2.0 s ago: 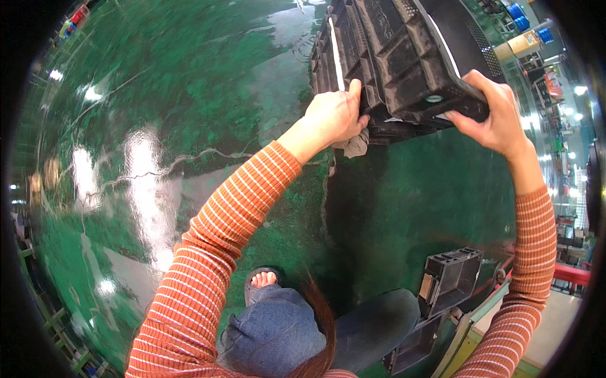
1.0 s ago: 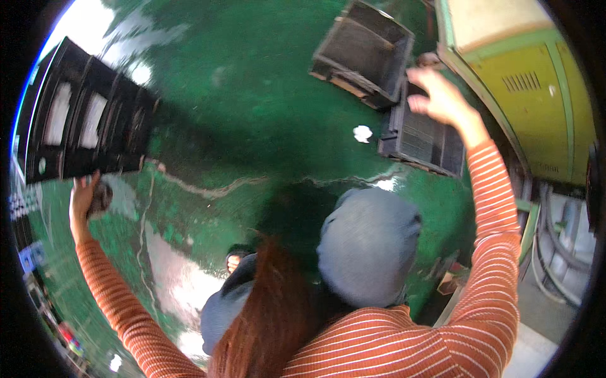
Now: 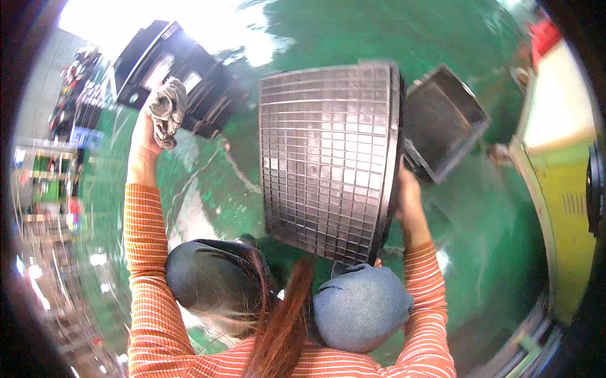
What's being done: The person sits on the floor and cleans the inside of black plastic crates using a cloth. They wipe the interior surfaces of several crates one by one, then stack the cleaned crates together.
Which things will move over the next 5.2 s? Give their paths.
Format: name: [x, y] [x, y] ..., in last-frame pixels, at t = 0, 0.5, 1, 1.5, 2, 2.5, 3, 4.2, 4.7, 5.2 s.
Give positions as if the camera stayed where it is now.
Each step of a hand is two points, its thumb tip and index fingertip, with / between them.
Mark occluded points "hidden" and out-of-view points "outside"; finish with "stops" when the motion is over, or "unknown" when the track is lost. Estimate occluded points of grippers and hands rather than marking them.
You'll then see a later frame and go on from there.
grey cleaning cloth: [168, 112] [148, 152] [161, 152] [152, 108] [263, 63] [354, 113] [453, 161] [294, 139] [326, 131] [331, 126]
black plastic crate: [331, 161] [312, 165] [301, 128] [290, 154] [246, 153] [246, 153] [246, 153] [260, 132] [269, 132] [266, 132]
left hand: [159, 86]/[177, 83] [135, 142]/[151, 131] [121, 134]/[128, 135] [80, 76]/[95, 68] [202, 15]/[232, 16] [237, 10]/[281, 32] [237, 143]/[220, 132] [248, 141]/[245, 138] [254, 140]/[250, 134] [253, 139]/[250, 133]
right hand: [405, 158]/[385, 164] [361, 163]/[349, 167] [335, 138]/[338, 131] [313, 196]/[306, 181] [377, 8]/[371, 11] [451, 120]/[457, 109] [540, 123]/[516, 88] [280, 154]/[277, 139] [304, 151]/[305, 132] [308, 142]/[314, 127]

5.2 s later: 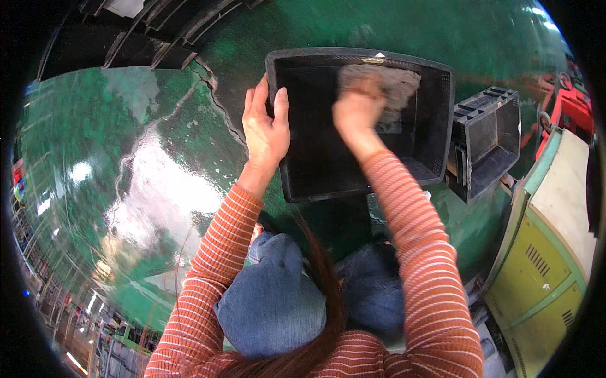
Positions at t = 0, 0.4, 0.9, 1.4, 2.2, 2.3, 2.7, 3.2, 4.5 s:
grey cleaning cloth: [386, 87] [350, 76] [346, 114] [344, 115] [394, 151] [390, 150] [336, 112] [394, 96] [333, 127]
black plastic crate: [358, 123] [362, 126] [353, 121] [352, 115] [361, 126] [361, 127] [369, 133] [373, 129] [356, 130]
left hand: [285, 90]/[273, 73] [285, 84]/[274, 69] [287, 85]/[274, 70] [281, 83]/[270, 69] [286, 80]/[275, 67] [287, 80]/[275, 66] [286, 79]/[276, 65] [286, 81]/[276, 68] [272, 87]/[281, 74]
right hand: [346, 95]/[359, 76] [307, 108]/[303, 101] [362, 160]/[350, 160] [309, 141]/[302, 140] [405, 160]/[401, 142] [390, 159]/[390, 145] [345, 103]/[343, 92] [408, 93]/[410, 86] [337, 124]/[356, 107]

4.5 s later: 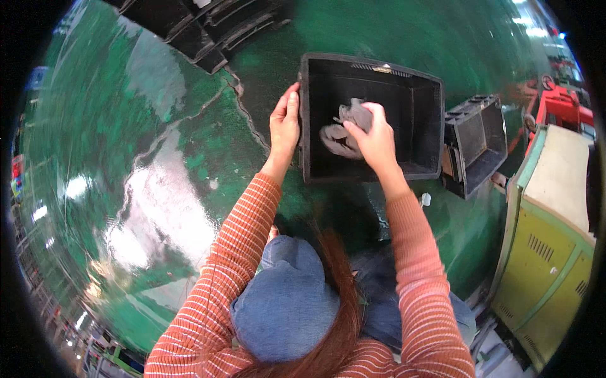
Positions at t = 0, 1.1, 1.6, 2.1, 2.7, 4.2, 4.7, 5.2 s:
grey cleaning cloth: [345, 130] [341, 59] [303, 45] [430, 96] [323, 162] [312, 166] [330, 98] [336, 135]
left hand: [294, 94]/[300, 86] [312, 101]/[299, 87] [308, 101]/[296, 82] [303, 98]/[291, 82] [307, 93]/[295, 78] [313, 94]/[301, 77] [310, 92]/[299, 78] [307, 91]/[297, 79]
right hand: [349, 127]/[363, 113] [353, 48]/[356, 37] [309, 55]/[315, 44] [432, 105]/[437, 96] [338, 185]/[337, 182] [316, 170]/[317, 166] [330, 84]/[334, 87] [315, 145]/[316, 144]

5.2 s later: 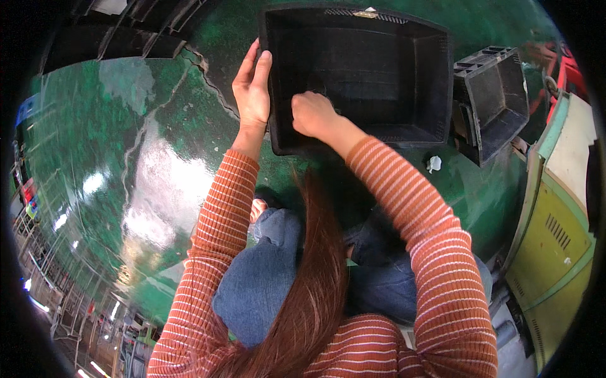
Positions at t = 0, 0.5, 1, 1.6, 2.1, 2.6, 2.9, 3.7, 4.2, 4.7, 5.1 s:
grey cleaning cloth: [320, 94] [320, 52] [317, 43] [332, 57] [329, 55] [306, 50] [372, 56] [318, 47] [320, 81] [368, 85] [355, 102]
black plastic crate: [356, 79] [358, 75] [360, 76] [358, 75] [355, 76] [358, 79] [360, 79] [362, 81] [359, 82] [337, 49] [347, 53]
left hand: [267, 54]/[258, 41] [272, 54]/[265, 38] [270, 53]/[265, 37] [270, 53]/[263, 38] [267, 53]/[260, 39] [267, 49]/[261, 36] [276, 50]/[268, 36] [269, 47]/[265, 35] [269, 45]/[265, 33] outside [305, 64]/[264, 43]
right hand: [296, 109]/[299, 107] [307, 23]/[313, 20] [289, 45]/[289, 34] [292, 50]/[287, 44] [377, 21]/[367, 20] [289, 25]/[297, 15] [410, 26]/[407, 24] [288, 59]/[286, 57] [305, 126]/[307, 125] [406, 79]/[396, 67] [361, 103]/[349, 83]

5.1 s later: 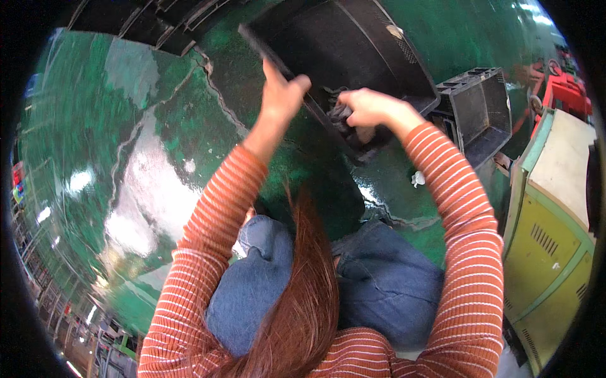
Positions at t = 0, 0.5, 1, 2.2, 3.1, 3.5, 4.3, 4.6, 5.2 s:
grey cleaning cloth: [345, 115] [366, 106] [348, 115] [403, 98] [299, 128] [298, 116] [465, 234] [476, 236] [415, 71]
black plastic crate: [341, 68] [327, 75] [337, 73] [332, 89] [345, 91] [342, 74] outside outside outside
black plastic crate: [475, 113] [475, 113] [475, 113] [475, 113] [475, 113] [475, 113] [475, 113] [478, 112] [365, 113]
left hand: [302, 76]/[265, 54] [277, 67]/[255, 38] [285, 68]/[265, 39] [272, 67]/[256, 40] [291, 67]/[276, 36] [289, 67]/[275, 35] [370, 60]/[409, 48] [429, 122]/[452, 120] [307, 76]/[271, 36]
right hand: [351, 116]/[340, 97] [359, 120]/[366, 122] [348, 131]/[353, 131] [384, 121]/[387, 121] [302, 147]/[304, 145] [303, 135]/[302, 131] [469, 241]/[468, 232] [489, 244]/[487, 238] [428, 119]/[431, 97]

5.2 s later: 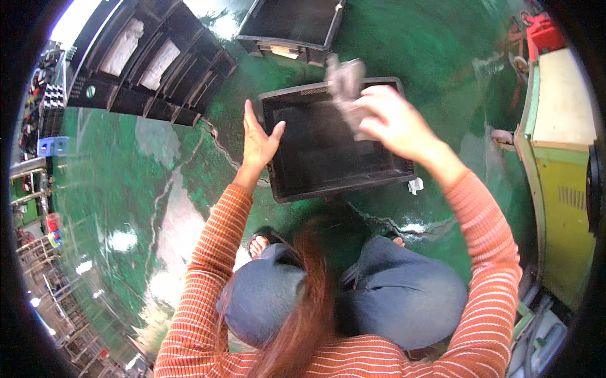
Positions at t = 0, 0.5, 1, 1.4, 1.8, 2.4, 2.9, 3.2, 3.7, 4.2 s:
grey cleaning cloth: [347, 90] [302, 125] [292, 121] [353, 114] [354, 121] [259, 95] [324, 86] [318, 106] [381, 144] [348, 134]
black plastic crate: [336, 140] [332, 143] [336, 143] [340, 147] [344, 145] stops
left hand: [281, 123]/[247, 101] [271, 125]/[257, 110] [275, 125]/[261, 107] [282, 125]/[269, 109] [280, 123]/[267, 106] [284, 137]/[269, 107] [288, 137]/[276, 105] stops
right hand: [373, 124]/[370, 105] [323, 130]/[323, 123] [303, 130]/[306, 122] [356, 118]/[361, 115] [373, 128]/[376, 123] [262, 91]/[266, 89] [330, 78]/[335, 78] [341, 94]/[346, 93] [393, 116]/[403, 116] [319, 136]/[322, 126]

